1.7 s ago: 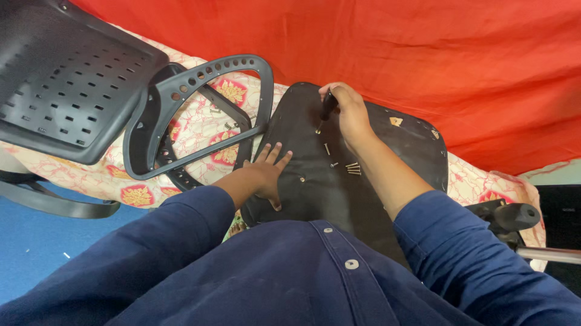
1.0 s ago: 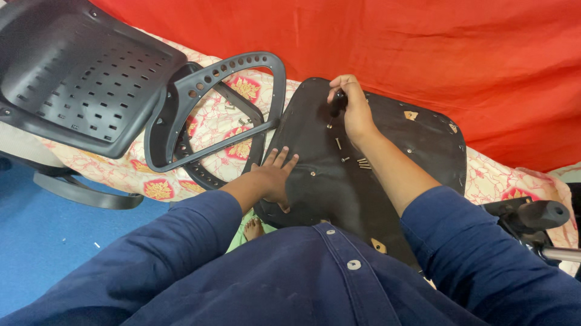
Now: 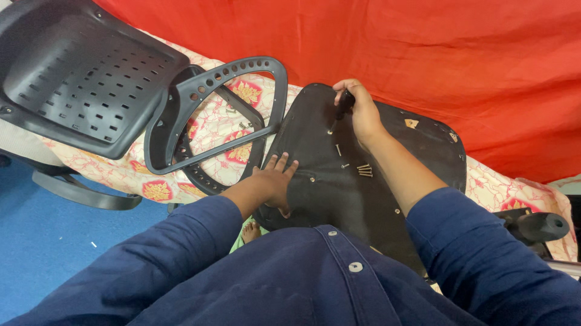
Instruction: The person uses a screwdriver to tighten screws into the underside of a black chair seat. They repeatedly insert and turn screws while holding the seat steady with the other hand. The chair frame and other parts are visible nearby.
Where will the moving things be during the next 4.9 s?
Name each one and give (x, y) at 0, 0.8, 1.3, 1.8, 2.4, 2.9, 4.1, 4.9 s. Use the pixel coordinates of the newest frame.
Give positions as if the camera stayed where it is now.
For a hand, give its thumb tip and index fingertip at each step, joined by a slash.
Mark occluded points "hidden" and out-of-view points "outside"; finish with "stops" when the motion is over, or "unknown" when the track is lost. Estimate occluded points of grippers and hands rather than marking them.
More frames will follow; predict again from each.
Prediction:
left hand: (285, 219)/(295, 161) (293, 205)/(287, 180) (294, 205)/(291, 178) (293, 206)/(290, 176) (293, 205)/(291, 178) (294, 206)/(289, 179) (293, 207)/(294, 170) (292, 210)/(296, 168)
right hand: (353, 85)/(336, 89) (352, 80)/(340, 81) (340, 87)/(345, 93) (356, 84)/(343, 92) (358, 77)/(344, 88) (344, 88)/(349, 94) (362, 88)/(347, 88) (334, 93)/(339, 95)

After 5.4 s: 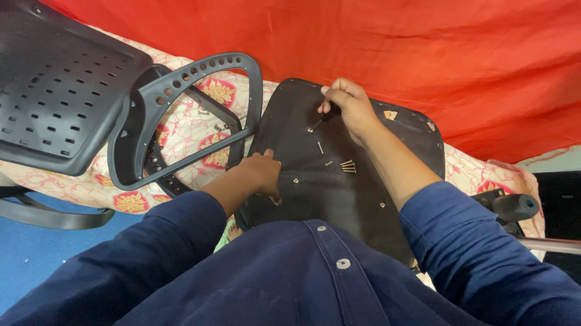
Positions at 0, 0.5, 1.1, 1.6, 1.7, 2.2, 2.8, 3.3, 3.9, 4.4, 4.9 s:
black-handled screwdriver: (329, 112) (308, 111) (316, 103) (311, 112) (311, 113) (314, 105) (323, 106) (318, 109) (318, 126) stops
left hand: (276, 206)/(274, 172) (276, 205)/(270, 179) (262, 207)/(273, 175) (257, 201)/(268, 177) (258, 200)/(268, 176) (267, 197)/(272, 176) (316, 133)/(315, 95) (322, 116)/(328, 91) (332, 81)/(323, 105) (324, 76)/(322, 97) (325, 73)/(321, 96)
right hand: (326, 90)/(332, 99) (308, 87)/(301, 97) (330, 71)/(315, 77) (319, 79)/(324, 89) (320, 76)/(321, 87) (324, 79)/(315, 82) (314, 96)/(336, 101) (343, 130)/(346, 115) (393, 238)/(408, 218) (399, 243)/(413, 224) (399, 245)/(413, 226)

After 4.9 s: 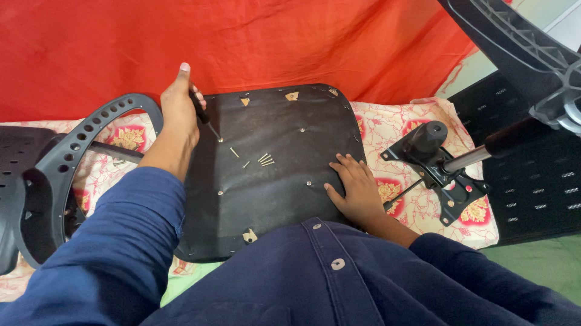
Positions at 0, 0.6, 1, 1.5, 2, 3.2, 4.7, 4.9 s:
black-handled screwdriver: (202, 111) (211, 109) (202, 111) (183, 114) (185, 121) (176, 110) (184, 118) (186, 119)
left hand: (178, 65)/(189, 87) (198, 63)/(210, 87) (200, 64)/(199, 84) (172, 67)/(179, 93) (193, 91)/(188, 103) (171, 57)/(172, 81) (171, 82)/(188, 102) (169, 78)/(187, 105)
right hand: (328, 187)/(333, 164) (323, 186)/(328, 164) (319, 185)/(325, 163) (317, 181)/(320, 160) (315, 176)/(318, 158) (315, 174)/(318, 155) (323, 175)/(328, 158) (323, 175)/(328, 159)

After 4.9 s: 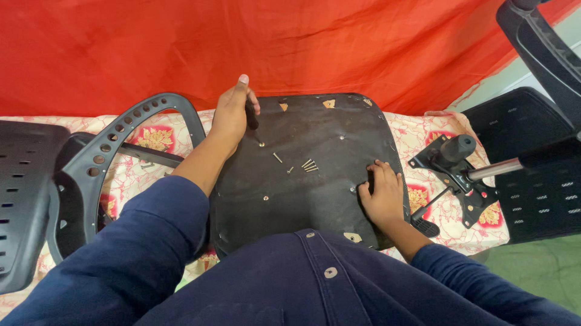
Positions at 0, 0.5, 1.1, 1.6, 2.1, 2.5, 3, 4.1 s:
black-handled screwdriver: (251, 118) (252, 119) (250, 117) (257, 112) (270, 110) (272, 111) (292, 106) (334, 102)
left hand: (244, 77)/(253, 104) (251, 80)/(252, 97) (244, 76)/(251, 102) (258, 69)/(261, 92) (279, 70)/(278, 95) (287, 73)/(282, 84) (325, 89)/(302, 93) (360, 101)/(336, 101)
right hand: (365, 184)/(371, 169) (366, 186)/(371, 169) (364, 187)/(370, 169) (365, 187)/(371, 166) (366, 185)/(373, 165) (368, 186)/(374, 166) (372, 190)/(383, 166) (375, 200)/(391, 178)

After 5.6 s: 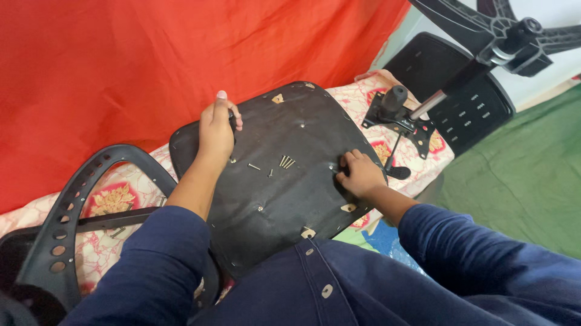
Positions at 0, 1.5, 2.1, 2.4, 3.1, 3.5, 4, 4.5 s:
black-handled screwdriver: (232, 127) (211, 139) (205, 142) (206, 143) (198, 147) (193, 149) (197, 148) (192, 149)
left hand: (219, 90)/(236, 114) (197, 100)/(207, 121) (193, 101)/(188, 122) (191, 101)/(200, 123) (204, 103)/(207, 121) (152, 109)/(183, 129) (173, 105)/(184, 127) (161, 106)/(168, 128)
right hand: (338, 176)/(344, 165) (327, 177)/(326, 159) (325, 176)/(326, 157) (323, 173)/(327, 159) (319, 166)/(322, 144) stops

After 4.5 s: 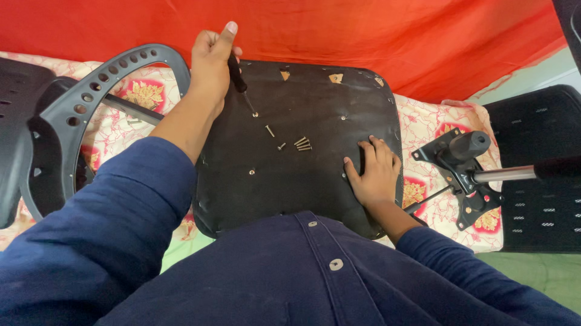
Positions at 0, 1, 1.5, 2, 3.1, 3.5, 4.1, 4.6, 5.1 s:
black-handled screwdriver: (238, 80) (242, 88) (252, 89) (245, 88) (249, 81) (246, 77) (245, 84) (246, 82) (251, 84)
left hand: (232, 24)/(228, 49) (234, 41)/(234, 64) (248, 41)/(251, 67) (247, 44)/(234, 56) (253, 29)/(252, 51) (245, 26)/(252, 55) (250, 37)/(246, 58) (229, 27)/(243, 63) (250, 33)/(256, 66)

